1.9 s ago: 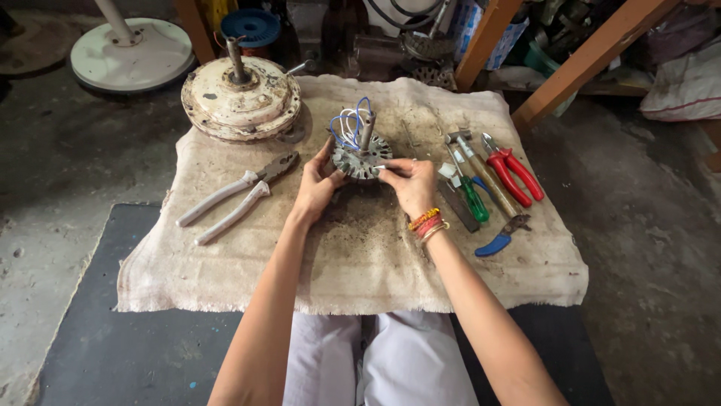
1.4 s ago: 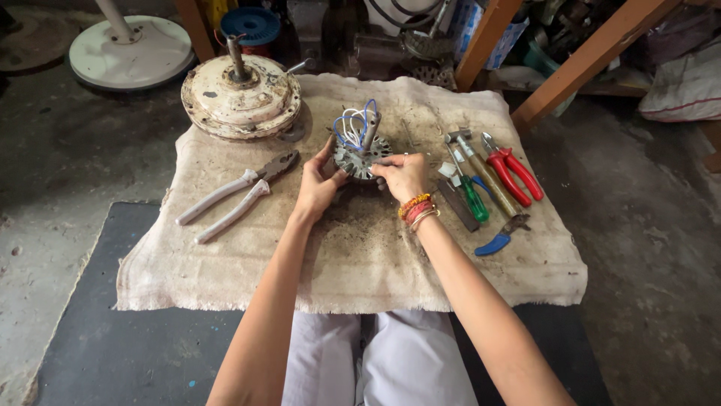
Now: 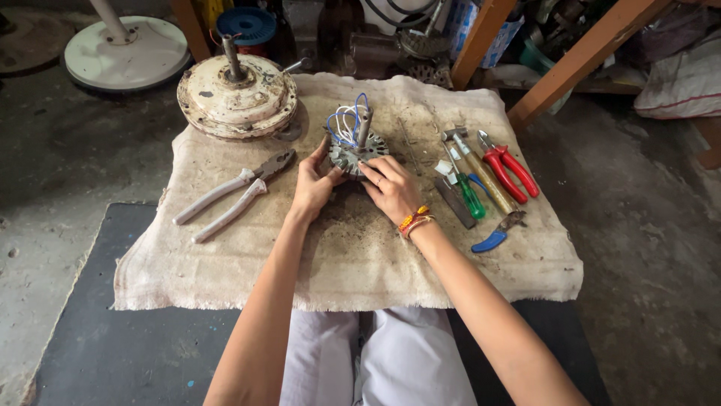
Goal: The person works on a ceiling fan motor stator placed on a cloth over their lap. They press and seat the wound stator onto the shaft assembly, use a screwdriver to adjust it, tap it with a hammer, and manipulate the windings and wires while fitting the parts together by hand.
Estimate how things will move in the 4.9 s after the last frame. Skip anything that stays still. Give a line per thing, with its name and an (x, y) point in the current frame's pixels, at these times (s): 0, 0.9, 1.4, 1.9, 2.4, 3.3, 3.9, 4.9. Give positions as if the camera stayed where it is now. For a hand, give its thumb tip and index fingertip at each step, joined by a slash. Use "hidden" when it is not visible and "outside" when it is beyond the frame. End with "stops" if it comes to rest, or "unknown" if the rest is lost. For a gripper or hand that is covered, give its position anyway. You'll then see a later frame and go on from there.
small white insulation piece: (443, 167) (443, 167) (440, 166) (442, 160) (414, 159) (375, 165) hidden hidden
left hand: (343, 165)/(333, 132) (341, 166)/(331, 133) (337, 165)/(335, 136) (337, 162)/(342, 151) (347, 168)/(342, 153) (349, 168)/(343, 151) (351, 170)/(345, 149) (347, 166)/(343, 145)
right hand: (366, 184)/(360, 165) (394, 161)/(389, 145) (439, 152)/(442, 146) (439, 148)/(441, 144) (405, 161)/(413, 142) (375, 156)/(378, 153) (371, 166)/(374, 163) (371, 181)/(365, 158)

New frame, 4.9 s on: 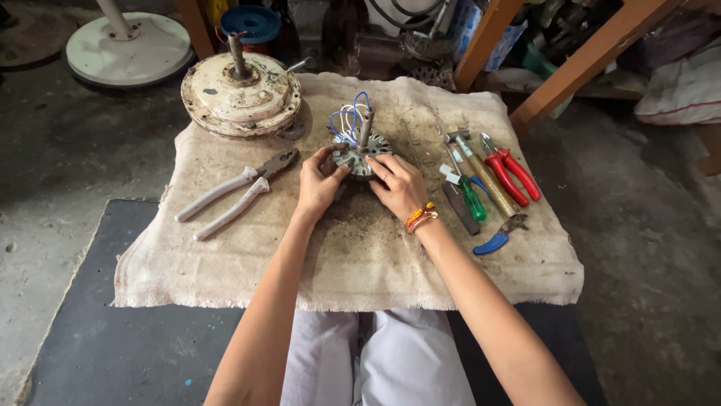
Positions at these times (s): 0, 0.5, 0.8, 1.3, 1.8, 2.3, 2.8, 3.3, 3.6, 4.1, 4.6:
small white insulation piece: (445, 169) (448, 167) (449, 166) (452, 164) (437, 162) (418, 162) (398, 162) (376, 162) (373, 169) hidden hidden
left hand: (348, 167)/(344, 145) (344, 166)/(340, 142) (334, 157)/(335, 146) (340, 165)/(350, 146) (349, 170)/(348, 151) stops
right hand: (372, 182)/(367, 159) (405, 168)/(404, 142) (441, 169)/(443, 160) (460, 163)/(453, 150) (443, 167)/(434, 147) (417, 176)/(419, 162) (419, 188)/(419, 184) (379, 164)/(379, 151) (376, 167)/(378, 160) (369, 176)/(371, 167) (371, 182)/(366, 158)

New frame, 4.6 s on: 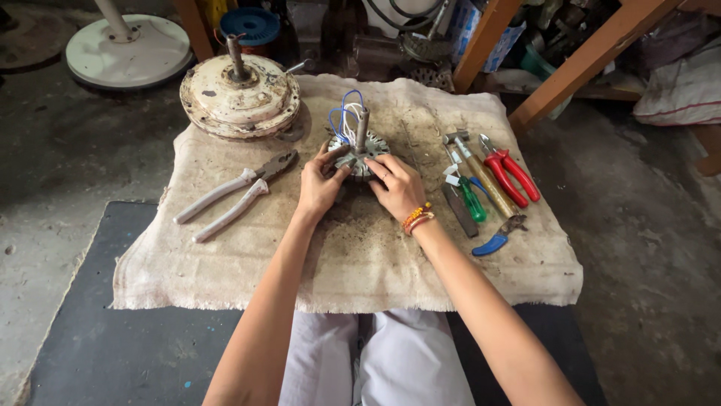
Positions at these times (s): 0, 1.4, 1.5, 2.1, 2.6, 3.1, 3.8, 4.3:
small white insulation piece: (451, 169) (433, 161) (435, 164) (434, 167) (404, 169) (377, 169) (382, 173) (385, 163)
right hand: (371, 183)/(365, 159) (435, 164)/(442, 161) (435, 165)/(440, 160) (435, 167)/(433, 156) (409, 170)/(409, 160) (378, 175)/(374, 161) (386, 175)/(382, 167) (388, 164)/(389, 154)

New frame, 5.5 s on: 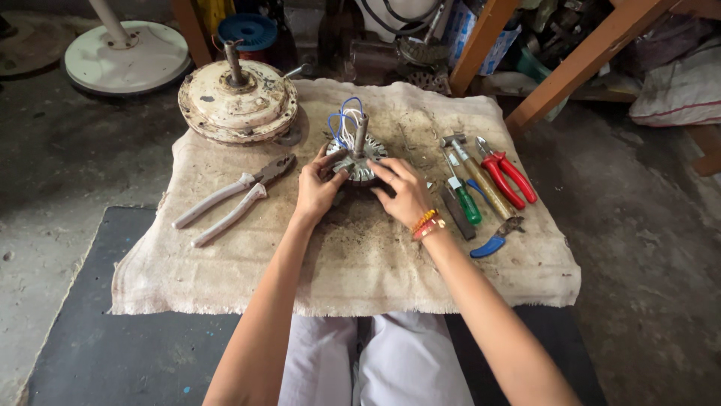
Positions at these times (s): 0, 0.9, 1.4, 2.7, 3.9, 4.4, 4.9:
small white insulation piece: (429, 185) (416, 174) (409, 169) (373, 167) hidden hidden hidden
small white insulation piece: (454, 183) (454, 183) (454, 183) (454, 183) hidden (380, 165) (370, 167)
left hand: (346, 173)/(344, 150) (338, 164)/(328, 144) (359, 185)/(344, 158) (358, 187)/(345, 160) (361, 180)/(338, 156) (355, 182)/(340, 147) (356, 184)/(340, 148)
right hand: (376, 189)/(372, 161) (433, 190)/(417, 181) (415, 173)/(415, 160) (378, 183)/(374, 165) (448, 183)/(448, 175) (379, 164)/(383, 152) (370, 166)/(375, 165)

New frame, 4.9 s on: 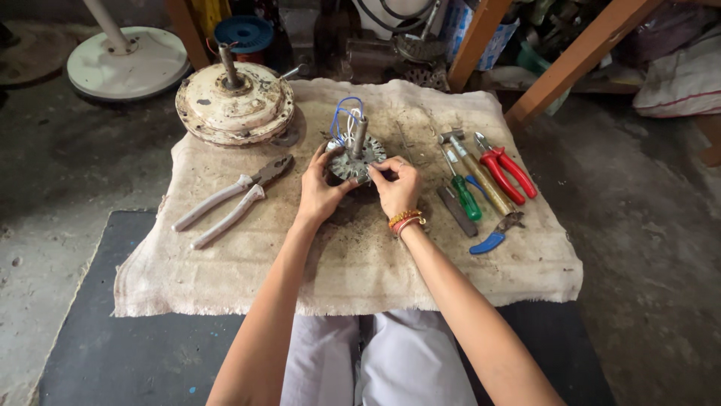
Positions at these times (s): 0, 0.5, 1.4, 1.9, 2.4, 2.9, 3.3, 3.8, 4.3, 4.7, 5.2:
small white insulation piece: (452, 156) (452, 156) (452, 156) (452, 156) (450, 155) (449, 154) (412, 161) (387, 167) (381, 162) hidden hidden
right hand: (370, 165)/(375, 163) (377, 185)/(368, 162) (379, 184)/(369, 163) (380, 186)/(367, 164) (436, 168)/(440, 149) (452, 152)/(453, 140) (413, 161)/(410, 146) (389, 164)/(392, 155) (378, 160)/(381, 156) (379, 167)/(381, 162) (376, 167)/(379, 164)

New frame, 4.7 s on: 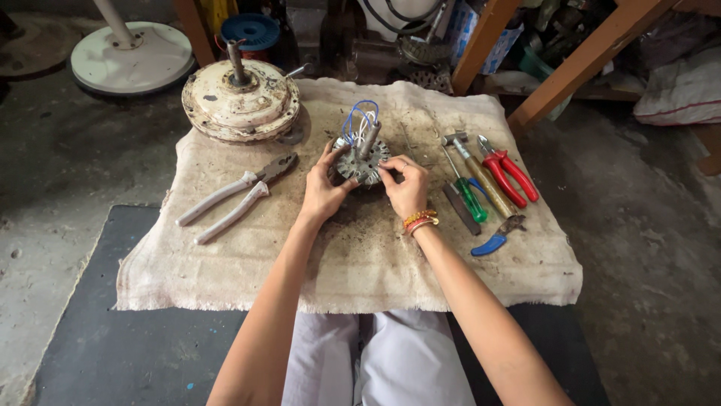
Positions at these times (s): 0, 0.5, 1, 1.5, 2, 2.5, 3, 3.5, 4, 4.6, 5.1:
flat dark metal bar: (462, 210) (462, 210) (462, 210) (462, 210) (462, 210) (462, 210) (462, 210) (462, 210) (462, 210) (401, 177) (424, 172)
left hand: (356, 183)/(347, 146) (357, 182)/(346, 145) (357, 179)/(345, 145) (357, 177)/(345, 144) (356, 181)/(346, 145) (354, 170)/(340, 142) (352, 171)/(338, 143) (344, 174)/(324, 132) (340, 175)/(339, 139) (360, 178)/(341, 140) (362, 184)/(341, 146)
right hand: (381, 168)/(383, 163) (378, 167)/(381, 165) (381, 186)/(373, 154) (383, 184)/(372, 157) (381, 171)/(376, 159) (384, 178)/(370, 151) (385, 179)/(370, 154) (445, 193)/(445, 182) (444, 179)/(449, 176) (398, 177)/(391, 164) (427, 179)/(425, 159)

